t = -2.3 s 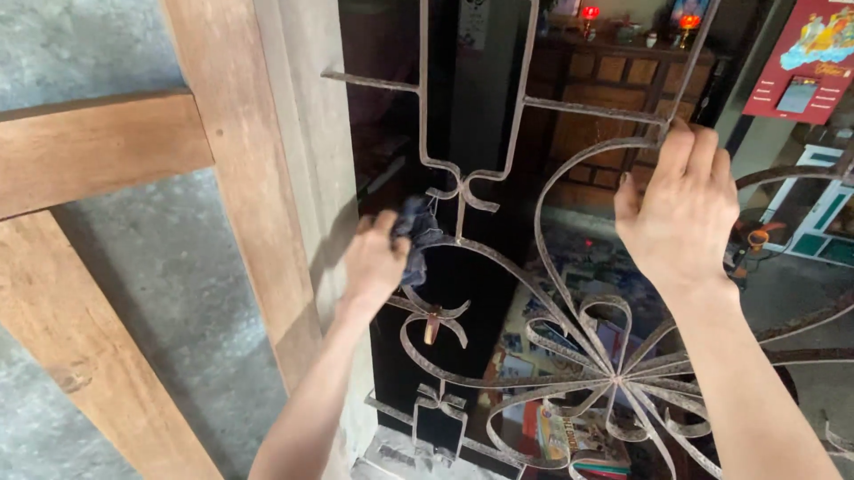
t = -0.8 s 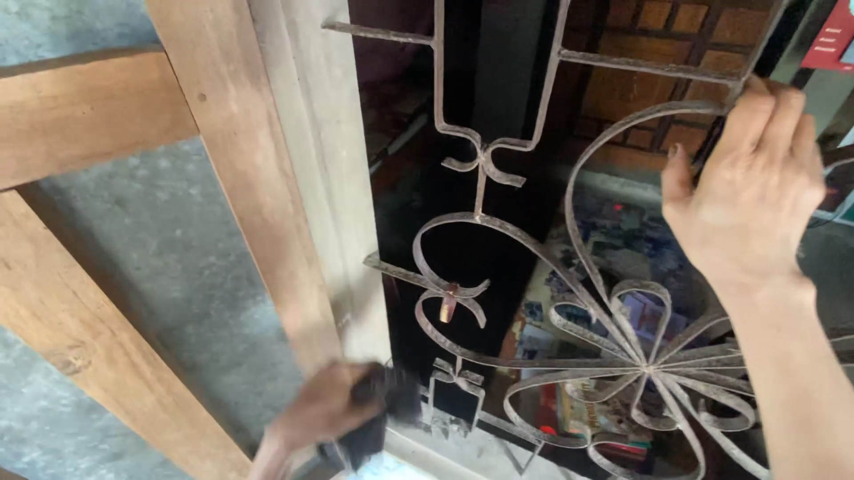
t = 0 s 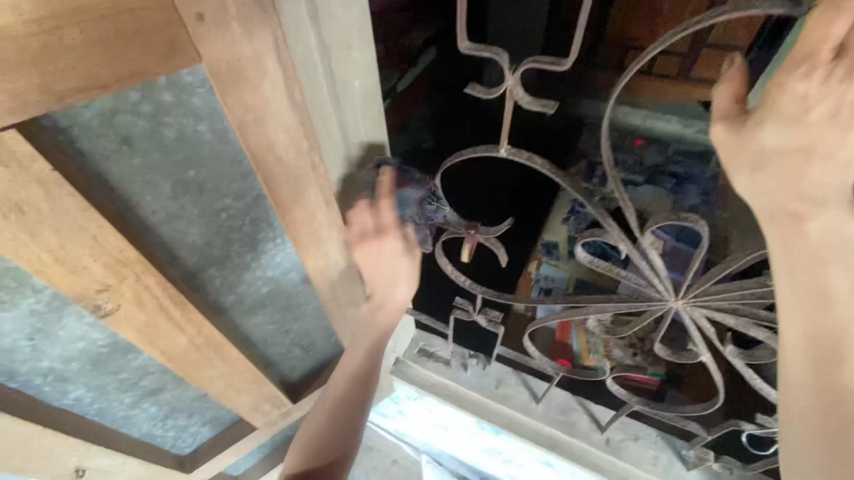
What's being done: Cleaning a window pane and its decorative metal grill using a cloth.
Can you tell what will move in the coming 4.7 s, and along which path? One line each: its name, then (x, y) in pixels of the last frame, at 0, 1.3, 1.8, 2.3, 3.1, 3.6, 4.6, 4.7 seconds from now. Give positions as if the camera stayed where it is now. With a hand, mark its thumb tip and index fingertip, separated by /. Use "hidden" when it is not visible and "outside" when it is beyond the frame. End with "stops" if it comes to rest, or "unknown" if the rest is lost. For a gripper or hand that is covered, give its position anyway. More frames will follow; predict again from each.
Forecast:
dark cleaning cloth: (414, 200) (523, 339) (495, 340) (619, 409) (559, 342) (512, 345) (595, 422) (600, 416)
left hand: (412, 238)/(390, 188) (507, 329)/(505, 295) (486, 338)/(483, 319) (584, 382)/(590, 379) (574, 317)/(566, 279) (562, 290)/(540, 288) (563, 274)/(540, 273) (567, 275)/(543, 275)
right hand: (757, 109)/(811, 62) (769, 87)/(776, 97) (773, 99)/(772, 114) unknown

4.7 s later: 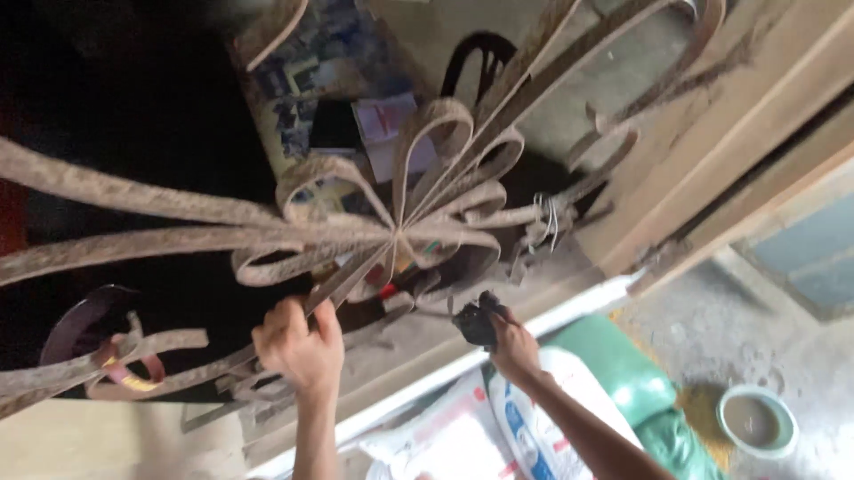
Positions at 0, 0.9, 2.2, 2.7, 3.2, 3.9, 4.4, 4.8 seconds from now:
dark cleaning cloth: (478, 321) (483, 310) (403, 341) (345, 385) (332, 412) (297, 439) (295, 441) (314, 345)
left hand: (324, 292)/(305, 312) (452, 377)/(431, 343) (393, 408)/(380, 409) (359, 452)/(346, 458) (344, 473)/(331, 475) (287, 479)/(268, 451) outside/(287, 469) outside/(298, 465)
right hand: (493, 339)/(489, 306) (500, 349)/(490, 329) (424, 354)/(424, 336) (372, 395)/(368, 388) (353, 408)/(335, 396) (333, 447)/(315, 420) (327, 426)/(320, 417) (329, 363)/(330, 356)

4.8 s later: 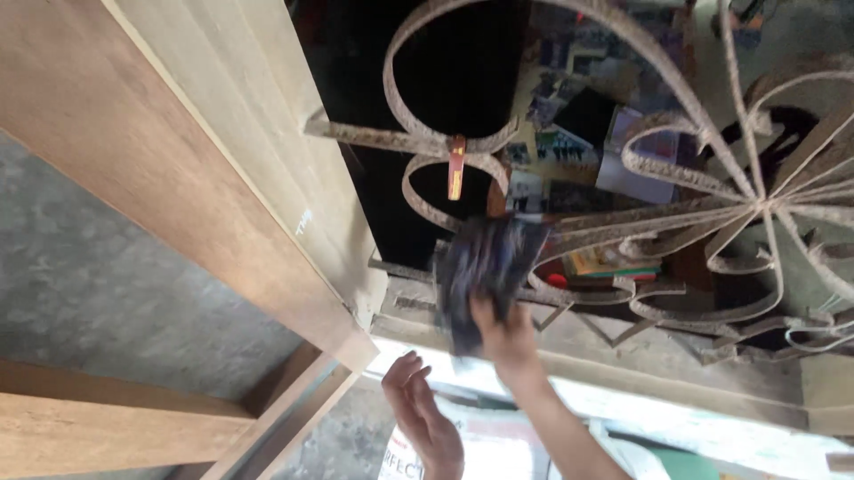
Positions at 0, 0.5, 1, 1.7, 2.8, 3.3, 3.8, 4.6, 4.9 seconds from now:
dark cleaning cloth: (486, 271) (446, 244) (643, 245) (543, 400) (636, 439) (601, 395) (582, 425) (642, 291) (622, 427)
left hand: (410, 376)/(413, 358) (411, 372)/(417, 351) (514, 382)/(519, 366) (520, 380)/(512, 353) (639, 377)/(638, 355) (616, 382)/(614, 371) (608, 362)/(598, 336) (643, 320)/(658, 286) (623, 416)/(624, 398)
right hand: (489, 297)/(490, 291) (447, 280)/(470, 262) (636, 282)/(686, 218) (576, 384)/(558, 358) (651, 419)/(656, 390) (633, 416)/(623, 386) (618, 413)/(606, 386) (673, 413)/(667, 386) (673, 413)/(665, 395)

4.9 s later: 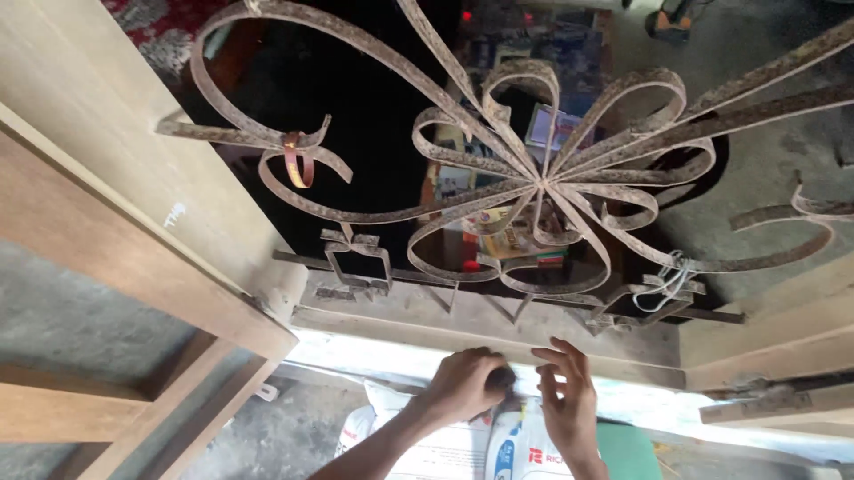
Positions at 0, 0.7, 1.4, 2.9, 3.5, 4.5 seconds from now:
dark cleaning cloth: (499, 383) (470, 352) (409, 301) (464, 361) (336, 304) (431, 309)
left hand: (501, 373)/(504, 357) (479, 340)/(485, 331) (403, 292)/(398, 281) (442, 348)/(443, 324) (361, 308)/(362, 282) (434, 311)/(428, 292)
right hand: (543, 368)/(536, 352) (507, 335)/(525, 277) (508, 332)/(529, 275) (517, 325)/(541, 270) (523, 326)/(550, 272) (515, 327)/(541, 273)

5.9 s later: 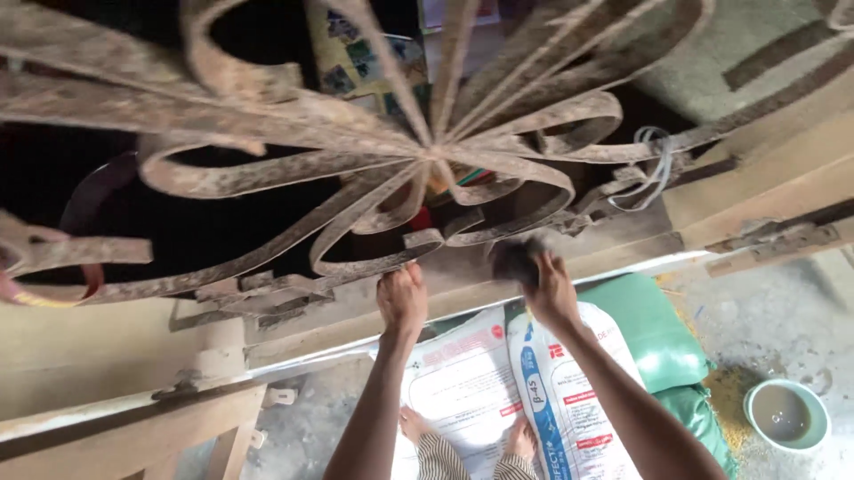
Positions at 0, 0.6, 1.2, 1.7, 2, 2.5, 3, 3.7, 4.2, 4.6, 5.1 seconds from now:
dark cleaning cloth: (516, 261) (520, 259) (650, 224) (572, 323) (651, 260) (585, 262) (563, 252) (590, 230) (601, 245) (678, 246) (649, 311)
left hand: (412, 266)/(414, 282) (401, 271)/(401, 269) (398, 257)/(402, 258) (400, 254)/(405, 254) (397, 258)/(401, 255) (407, 256)/(409, 256) (404, 257)/(407, 260) (406, 256)/(408, 256) (402, 259)/(406, 258) (400, 263)/(402, 260) (469, 324)/(455, 303)
right hand: (520, 291)/(524, 257) (515, 278)/(529, 246) (638, 242)/(661, 211) (587, 324)/(583, 305) (631, 288)/(637, 270) (582, 286)/(590, 264) (550, 264)/(589, 224) (577, 268)/(571, 245) (622, 253)/(613, 226) (688, 275)/(691, 243) (674, 287)/(663, 268)

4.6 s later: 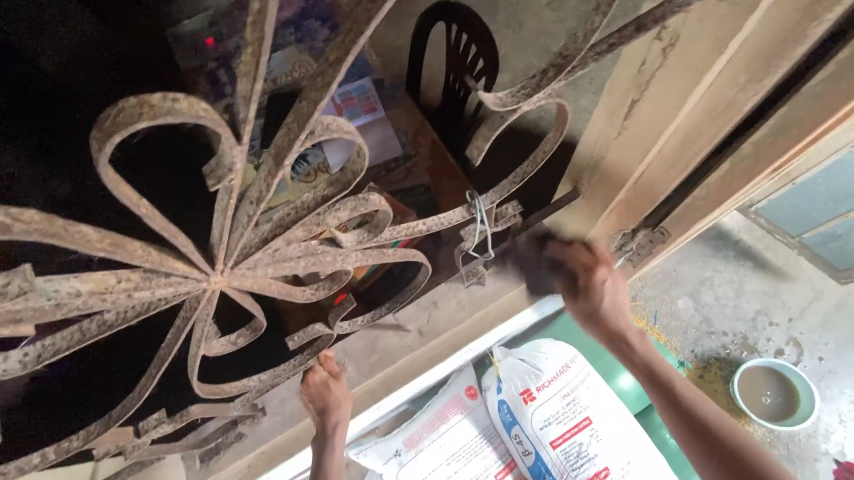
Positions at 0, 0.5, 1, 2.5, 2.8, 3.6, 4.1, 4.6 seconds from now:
dark cleaning cloth: (536, 260) (536, 324) (554, 310) (512, 89) (585, 120) (653, 202) (477, 157) (490, 270)
left hand: (326, 355)/(330, 352) (421, 389)/(404, 372) (497, 365)/(490, 334) (444, 150)/(435, 121) (434, 133)/(439, 111) (585, 195)/(570, 165) (493, 205)/(496, 159) (477, 248)/(480, 255)
right hand: (554, 281)/(545, 254) (546, 296)/(532, 282) (570, 295)/(548, 270) (535, 160)/(501, 122) (616, 125)/(587, 80) (664, 235)/(659, 192) (576, 320)/(564, 266) (588, 326)/(572, 288)

